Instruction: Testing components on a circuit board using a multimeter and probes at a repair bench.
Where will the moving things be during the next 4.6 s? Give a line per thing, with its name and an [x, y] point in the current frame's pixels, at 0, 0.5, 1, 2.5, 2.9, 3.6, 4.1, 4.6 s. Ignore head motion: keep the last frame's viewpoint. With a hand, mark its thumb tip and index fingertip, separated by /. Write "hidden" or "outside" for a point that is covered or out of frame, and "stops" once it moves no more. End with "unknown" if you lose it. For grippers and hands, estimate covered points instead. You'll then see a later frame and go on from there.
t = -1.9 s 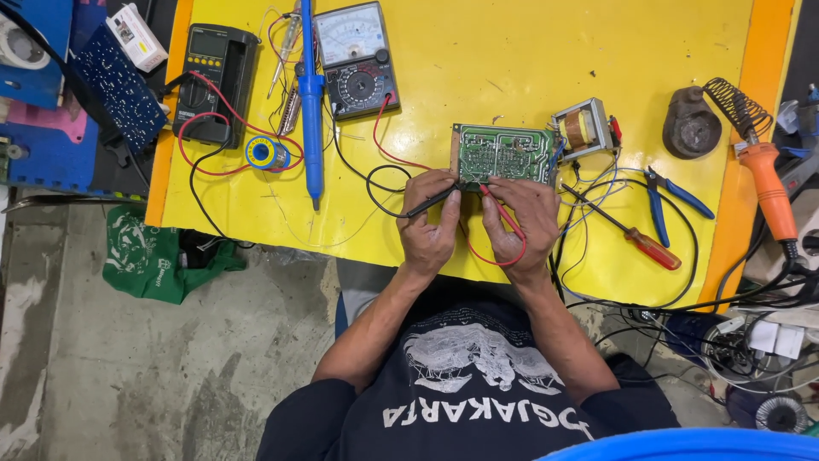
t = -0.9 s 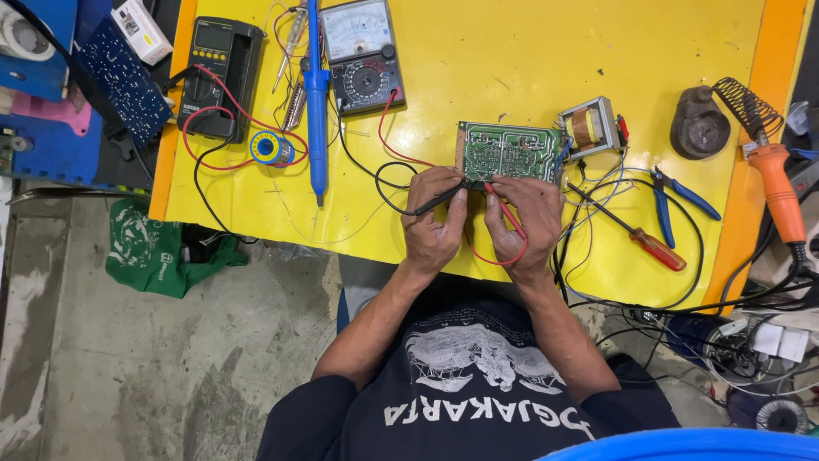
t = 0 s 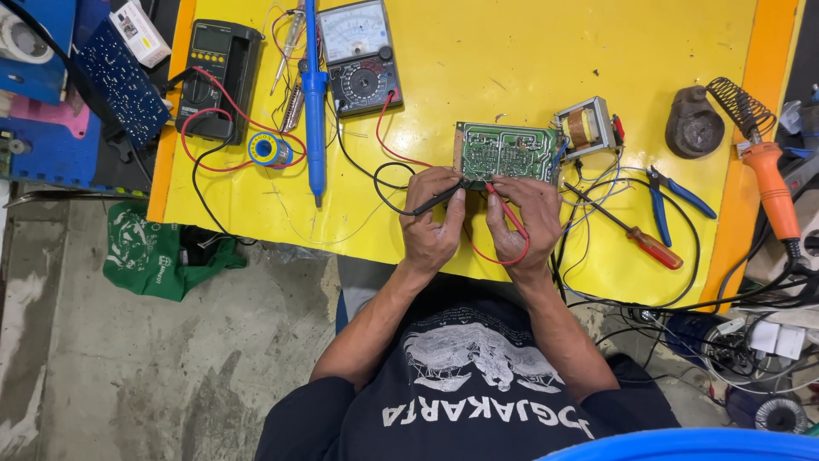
black multimeter probe: [436, 199] [437, 199] [438, 197] [443, 190] [442, 192] [385, 195] [368, 211] [371, 223]
red multimeter probe: [507, 210] [505, 211] [507, 211] [506, 211] [505, 212] [549, 219] [549, 160] [464, 207]
green circuit board with heatsink: [507, 155] [507, 155] [507, 155] [507, 155] [507, 155] [507, 158] [505, 141] [504, 129]
left hand: [462, 189]/[460, 184] [463, 190]/[460, 184] [463, 189]/[460, 183] [468, 185]/[466, 179] [469, 186]/[465, 180] [412, 186]/[412, 178] [392, 209]/[391, 200] [390, 219]/[390, 212]
right hand: [489, 192]/[492, 187] [488, 191]/[490, 188] [489, 192]/[491, 186] [490, 193]/[492, 189] [489, 193]/[491, 189] [534, 205]/[533, 186] [492, 171]/[528, 146] [445, 210]/[443, 202]

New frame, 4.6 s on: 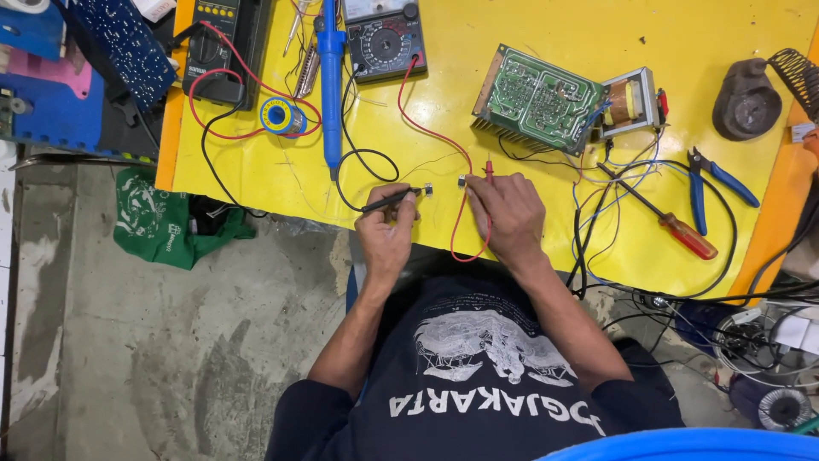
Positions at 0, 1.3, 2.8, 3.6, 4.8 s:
black multimeter probe: [390, 200] [413, 200] [424, 200] stops
red multimeter probe: [489, 186] [480, 189] [482, 205] stops
small black transistor: [429, 190] [447, 193] hidden hidden hidden
left hand: [410, 196]/[410, 188] [438, 202]/[442, 196] [440, 193]/[440, 193] stops
right hand: [468, 188]/[467, 179] [459, 199]/[457, 193] [461, 196]/[458, 185] stops

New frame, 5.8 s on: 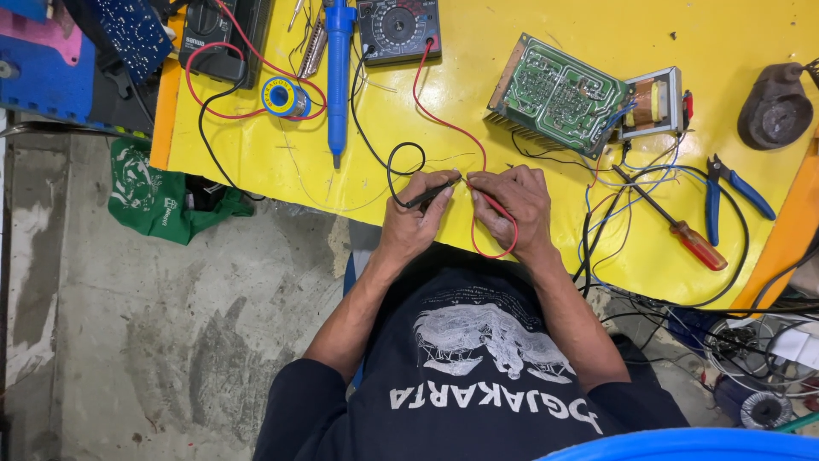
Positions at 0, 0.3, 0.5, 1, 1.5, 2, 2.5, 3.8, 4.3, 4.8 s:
black multimeter probe: [429, 195] [429, 194] [428, 194] [430, 195] [431, 195] [433, 194] [387, 193] [417, 207] stops
red multimeter probe: [493, 202] [493, 202] [494, 202] [494, 205] [491, 205] [492, 205] [491, 220] [493, 221] [486, 222] [485, 221]
small black transistor: hidden hidden hidden hidden hidden hidden [436, 182] [450, 191] stops
left hand: [451, 188]/[450, 182] [451, 188]/[451, 183] [451, 188]/[450, 183] [453, 189]/[452, 183] [453, 187]/[452, 182] [454, 185]/[453, 180] [412, 183]/[411, 178] [439, 201]/[440, 195] stops
right hand: [471, 191]/[470, 181] [472, 190]/[471, 182] [473, 191]/[470, 183] [470, 193]/[469, 185] [469, 193]/[468, 185] [470, 192]/[467, 184] [468, 192]/[461, 180] [468, 209]/[470, 199] [461, 210]/[464, 198] [461, 209]/[466, 196]

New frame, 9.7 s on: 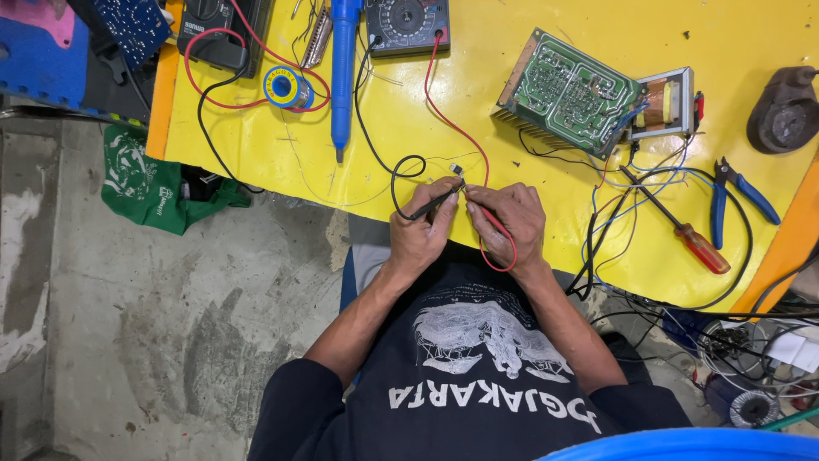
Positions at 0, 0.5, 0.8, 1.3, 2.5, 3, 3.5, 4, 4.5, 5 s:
red multimeter probe: [491, 219] [493, 220] [494, 219] [493, 218] [496, 219] [500, 216] [496, 203] stops
right hand: [468, 202]/[468, 194] [469, 202]/[468, 194] [471, 201]/[470, 192] [471, 201]/[470, 193] [472, 200]/[471, 193] [472, 197]/[473, 190] [468, 185]/[471, 177] stops

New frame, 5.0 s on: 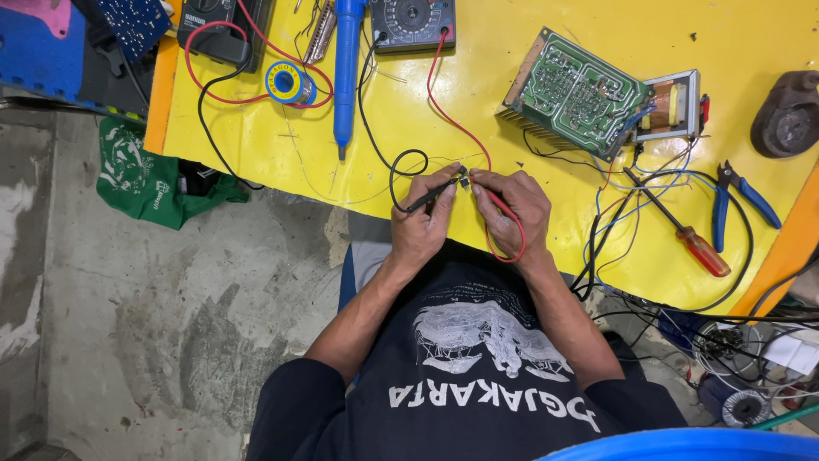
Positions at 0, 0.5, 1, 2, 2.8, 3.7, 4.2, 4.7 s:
black multimeter probe: [431, 196] [431, 195] [431, 194] [430, 196] [430, 197] [428, 215] [437, 202] [451, 178]
red multimeter probe: [499, 204] [501, 203] [499, 203] [498, 205] [512, 209] [475, 195] [470, 197] [487, 197]
left hand: [455, 187]/[452, 182] [455, 187]/[452, 182] [455, 186]/[452, 181] [456, 187]/[452, 183] [454, 191]/[452, 185] [443, 200]/[448, 190] [454, 195]/[459, 185] [471, 195]/[477, 187]
right hand: [472, 184]/[473, 178] [473, 184]/[474, 175] [471, 184]/[472, 177] [472, 186]/[473, 183] [489, 185]/[491, 174] [470, 172]/[470, 172] [465, 172]/[471, 171] [472, 170]/[478, 166]

